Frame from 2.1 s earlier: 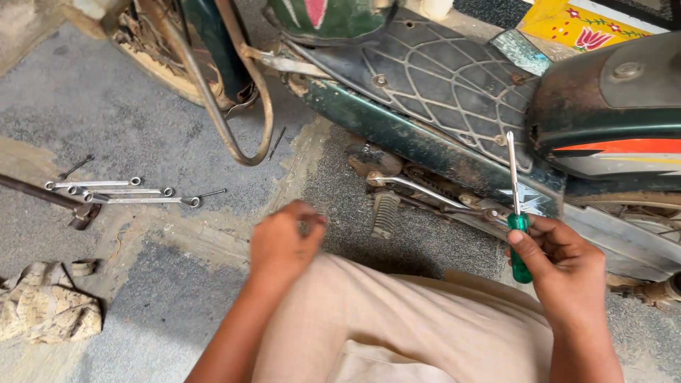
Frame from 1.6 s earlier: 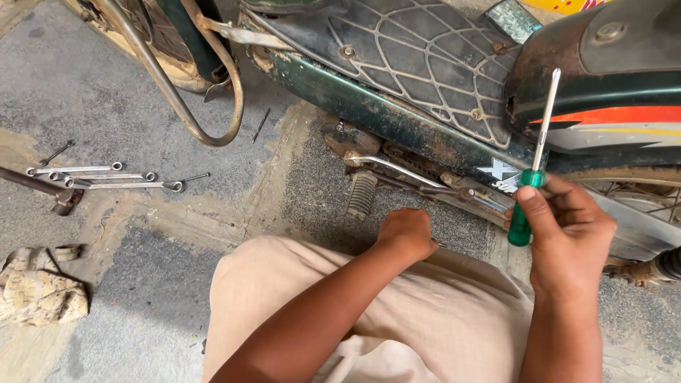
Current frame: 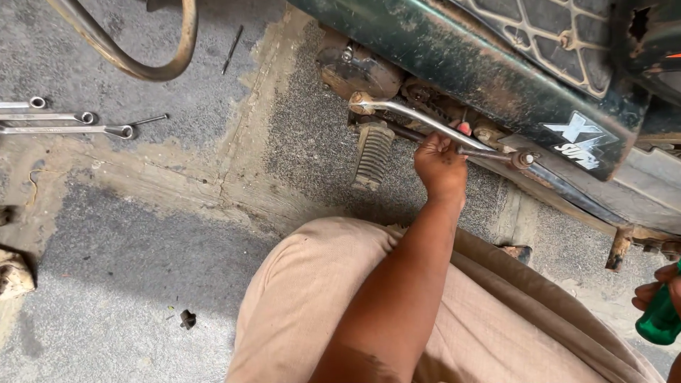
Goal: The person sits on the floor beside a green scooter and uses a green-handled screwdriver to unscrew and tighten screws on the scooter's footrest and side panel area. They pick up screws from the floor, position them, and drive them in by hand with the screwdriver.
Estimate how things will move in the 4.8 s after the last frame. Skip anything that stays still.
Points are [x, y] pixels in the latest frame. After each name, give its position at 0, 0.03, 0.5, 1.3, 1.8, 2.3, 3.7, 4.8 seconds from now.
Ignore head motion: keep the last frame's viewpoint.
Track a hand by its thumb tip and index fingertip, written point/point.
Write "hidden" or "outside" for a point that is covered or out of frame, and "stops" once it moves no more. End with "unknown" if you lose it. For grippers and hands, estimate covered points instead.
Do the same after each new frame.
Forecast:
green-handled screwdriver: [665, 309] [665, 309] [665, 317] [671, 316] [678, 304] [680, 283] [457, 170] [457, 171]
left hand: [459, 134]/[457, 123] [458, 134]/[457, 122] [451, 130]/[452, 121] [466, 125]/[456, 116] [464, 119]/[454, 115] [465, 120]/[456, 121] [455, 157]/[458, 152] [458, 154]/[458, 146]
right hand: [665, 280]/[660, 280] [665, 280]/[660, 280] [667, 283]/[661, 288] [663, 295]/[666, 296] [666, 299]/[667, 303] [662, 289]/[658, 294] [455, 180]/[461, 186] [456, 177]/[462, 182]

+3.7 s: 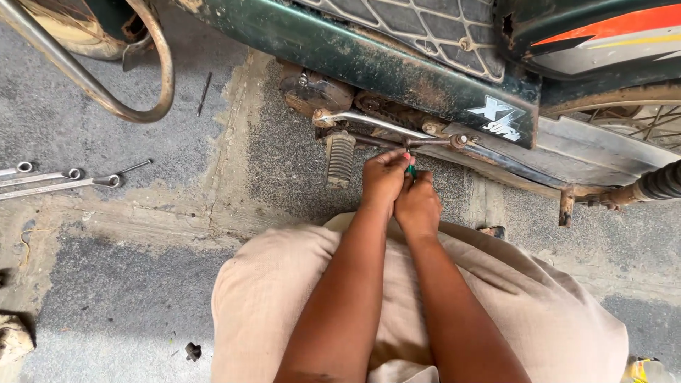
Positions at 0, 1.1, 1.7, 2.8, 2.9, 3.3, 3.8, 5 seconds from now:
green-handled screwdriver: [410, 167] [410, 167] [409, 167] [397, 181] [398, 181] [398, 180] [411, 178] hidden
left hand: [407, 156]/[409, 152] [408, 153]/[408, 147] [409, 152]/[415, 154] [404, 156]/[404, 155] [400, 156]/[398, 154] [402, 153]/[403, 153] [415, 154]/[412, 153] [404, 154]/[406, 172]
right hand: [408, 175]/[416, 180] [409, 172]/[416, 176] [408, 173]/[412, 175] [398, 209]/[409, 191] [399, 211]/[409, 196] [398, 211]/[404, 197] [406, 209]/[422, 194] [401, 199]/[409, 184]

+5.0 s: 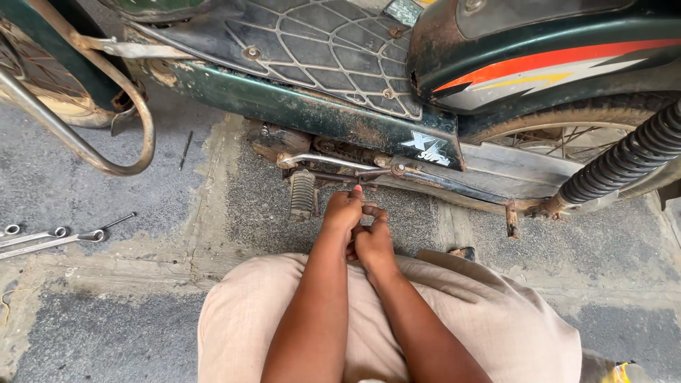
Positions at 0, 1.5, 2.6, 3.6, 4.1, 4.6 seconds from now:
green-handled screwdriver: hidden [357, 201] [359, 211] stops
right hand: [357, 225]/[365, 211] [356, 236]/[370, 226] [361, 236]/[368, 230] [364, 241]/[372, 231] [364, 238]/[373, 227] [362, 232]/[371, 224]

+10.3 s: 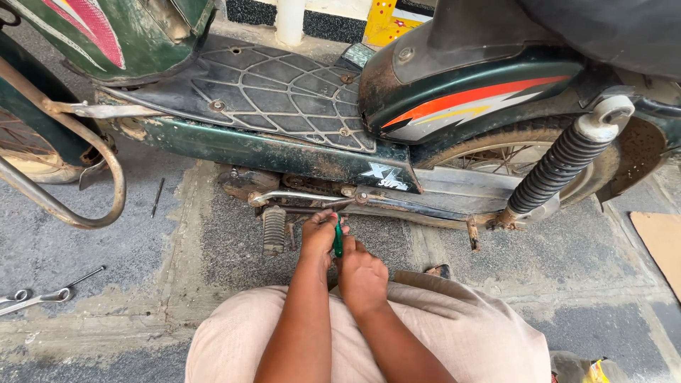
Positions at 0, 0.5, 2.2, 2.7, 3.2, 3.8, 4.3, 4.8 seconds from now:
green-handled screwdriver: [338, 232] [339, 232] [316, 202] [353, 191] [280, 207] [329, 235] [330, 243] [325, 231]

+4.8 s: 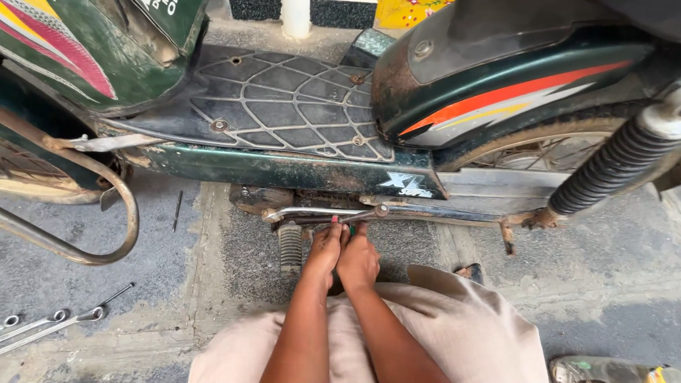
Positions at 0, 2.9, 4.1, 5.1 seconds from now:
green-handled screwdriver: [349, 229] [327, 232] hidden hidden
left hand: [338, 222]/[349, 230] [328, 227]/[335, 226] [350, 223]/[346, 226] [342, 228]/[351, 224]
right hand: [346, 226]/[356, 234] [336, 284]/[344, 272] [345, 232]/[347, 248] [343, 230]/[351, 240]

